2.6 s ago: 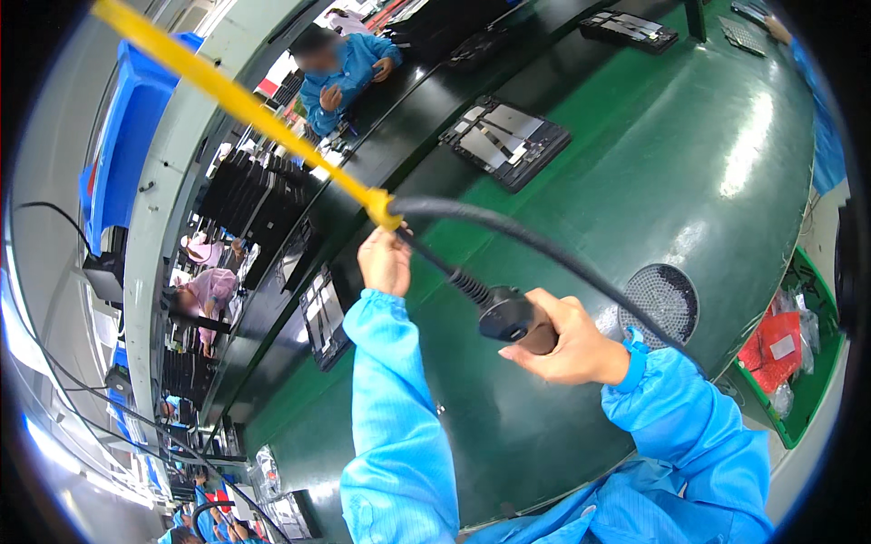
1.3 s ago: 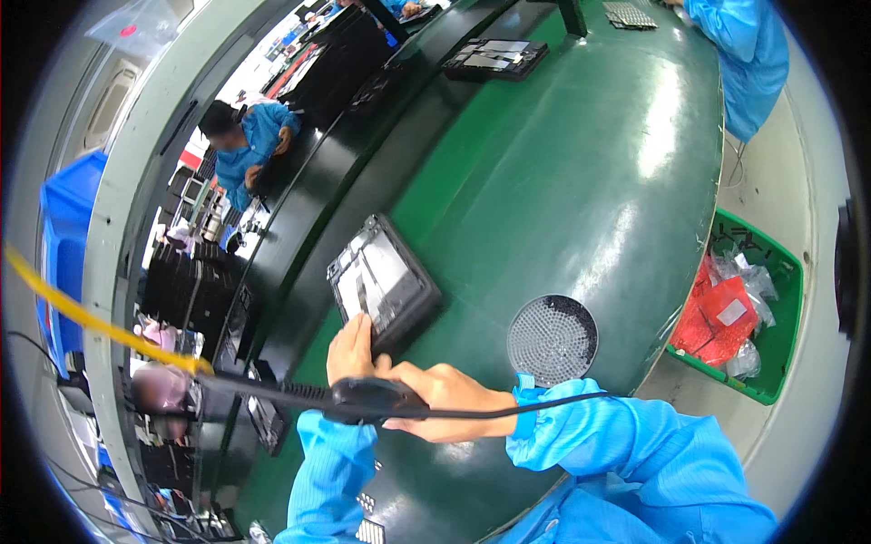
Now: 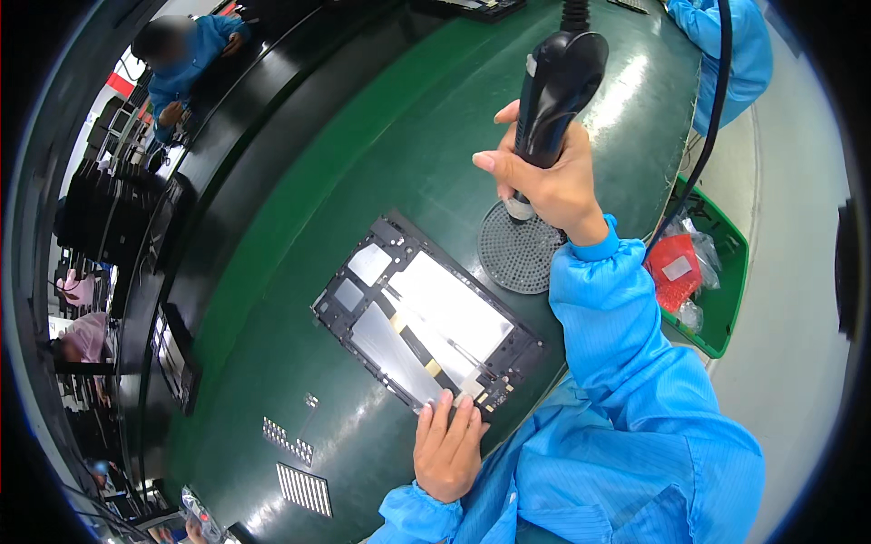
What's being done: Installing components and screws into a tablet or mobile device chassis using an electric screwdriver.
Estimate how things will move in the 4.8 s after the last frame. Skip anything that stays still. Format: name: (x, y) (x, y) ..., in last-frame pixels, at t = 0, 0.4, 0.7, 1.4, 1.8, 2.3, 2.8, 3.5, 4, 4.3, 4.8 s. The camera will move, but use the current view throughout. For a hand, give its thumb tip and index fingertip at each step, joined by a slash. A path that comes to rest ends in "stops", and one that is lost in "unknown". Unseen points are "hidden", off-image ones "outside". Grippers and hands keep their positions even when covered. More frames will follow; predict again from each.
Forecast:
black electric screwdriver: (551, 109) (533, 110) (534, 112) (368, 240) (308, 280) (310, 275) (304, 280) (303, 295) (338, 302) (532, 123) (563, 103)
left hand: (481, 429)/(475, 415) (428, 419)/(427, 411) (393, 416)/(390, 412) (366, 358)/(366, 354) (374, 346)/(369, 344) (376, 343)/(374, 347) (373, 345)/(373, 348) (372, 344)/(373, 346) (377, 349)/(380, 353) (367, 349)/(373, 359) (369, 346)/(374, 361)
right hand: (481, 158)/(499, 120) (471, 162)/(492, 130) (474, 163)/(492, 131) (318, 337)/(302, 275) (290, 357)/(269, 312) (292, 346)/(278, 304) (291, 351)/(272, 308) (294, 369)/(271, 330) (311, 368)/(287, 326) (416, 216)/(429, 119) (488, 151)/(504, 114)

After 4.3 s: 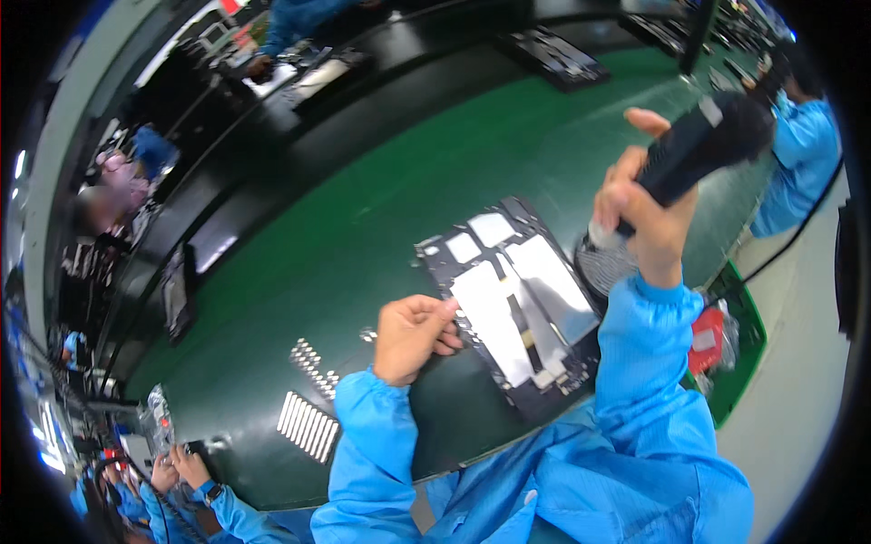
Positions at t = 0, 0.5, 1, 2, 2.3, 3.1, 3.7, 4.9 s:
black electric screwdriver: (687, 156) (681, 159) (667, 158) (525, 185) (529, 188) (496, 179) (486, 187) (511, 164)
left hand: (453, 302)/(451, 315) (457, 300)/(450, 318) (451, 300)/(447, 317) (476, 315)/(469, 301) (475, 313)/(468, 306) (490, 325)/(457, 325) (490, 324)/(455, 332) (543, 395)/(555, 370)
right hand: (603, 183)/(622, 128) (623, 171)/(638, 150) (608, 173)/(625, 153) (436, 249)/(448, 203) (433, 256)/(445, 210) (423, 248)/(429, 199) (414, 258)/(420, 214) (421, 235)/(437, 195)

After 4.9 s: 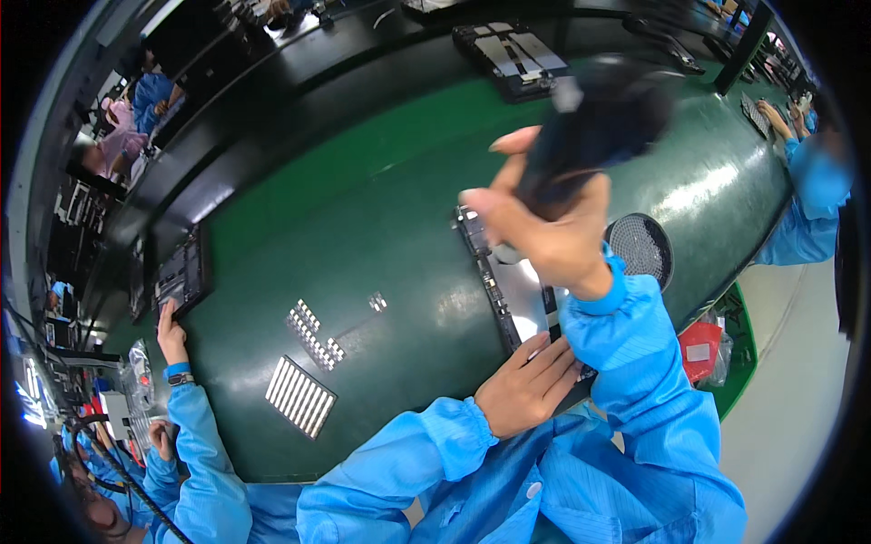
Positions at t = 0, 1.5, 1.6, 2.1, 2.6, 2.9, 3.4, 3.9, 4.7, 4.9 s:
black electric screwdriver: (585, 143) (604, 187) (597, 183) (549, 217) (511, 231) (526, 208) (672, 162) (666, 173) (652, 178) (651, 181)
black tablet chassis with silver panels: (528, 292) (285, 159) stops
black tablet chassis with silver panels: (514, 60) (514, 60) (514, 60) (514, 60) (499, 69) (478, 76) (516, 240) (513, 259) stops
small strip of silver components: (377, 302) (377, 302) (377, 302) (377, 302) (377, 302) (377, 302) (377, 302) (401, 310) (424, 339) (420, 332)
left hand: (555, 387)/(571, 363) (711, 502)/(730, 438) (694, 442)/(711, 416) (478, 181)/(484, 153) (443, 123)/(454, 84) (426, 120)/(432, 88) (520, 354)/(524, 304) (404, 323)/(384, 310) (421, 346)/(407, 333) (418, 338)/(410, 332)
right hand: (475, 200)/(498, 160) (545, 220)/(562, 154) (534, 225)/(552, 164) (524, 270)/(539, 218) (517, 266)/(520, 204) (530, 246)/(541, 193) (611, 180)/(627, 147) (605, 193)/(620, 160) (596, 199)/(615, 162) (596, 202)/(614, 165)

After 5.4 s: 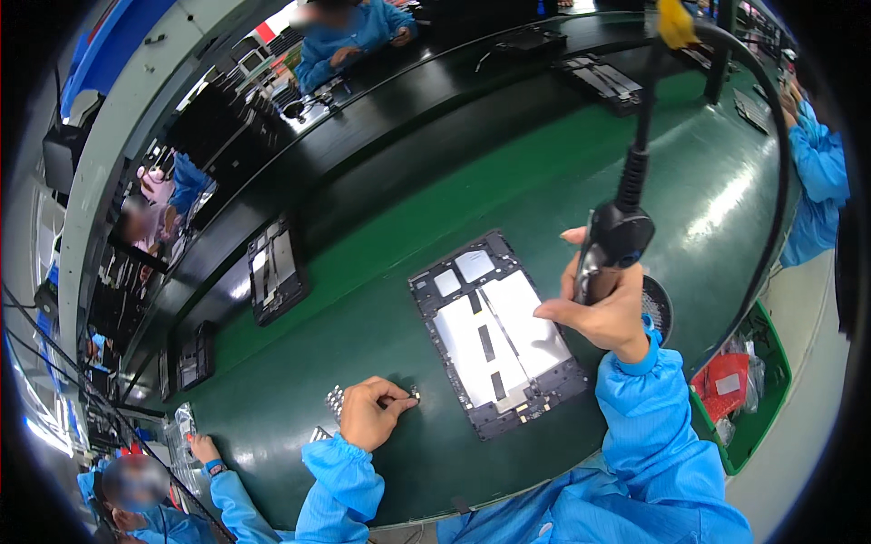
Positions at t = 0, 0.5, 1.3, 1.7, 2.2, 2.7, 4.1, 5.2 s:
black electric screwdriver: (608, 258) (714, 207) (673, 207) (673, 211) (696, 223) (555, 252) (436, 261) (423, 279)
left hand: (410, 403)/(404, 397) (465, 349)/(460, 347) (511, 394)/(508, 397) (456, 385)/(449, 377) (426, 366)/(423, 359) (442, 330)/(440, 327) (449, 326)/(447, 331) (416, 330)/(418, 326)
right hand: (540, 311)/(564, 237) (643, 225)/(660, 208) (610, 235)/(628, 213) (611, 238)/(629, 217) (623, 240)/(645, 204) (461, 309)/(475, 257) (390, 313)/(392, 280) (376, 316)/(387, 294)

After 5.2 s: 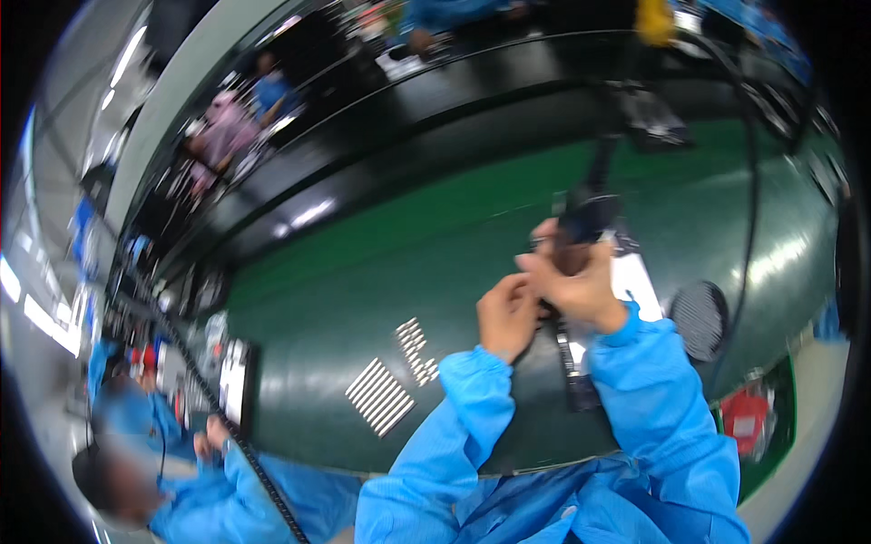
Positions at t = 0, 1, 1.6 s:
black electric screwdriver: (581, 234) (782, 260) (771, 254)
left hand: (533, 285)/(532, 282) (543, 290)/(529, 281) (534, 278)/(514, 259)
right hand: (525, 257)/(540, 238) (733, 260)/(749, 242) (724, 261)/(740, 241)

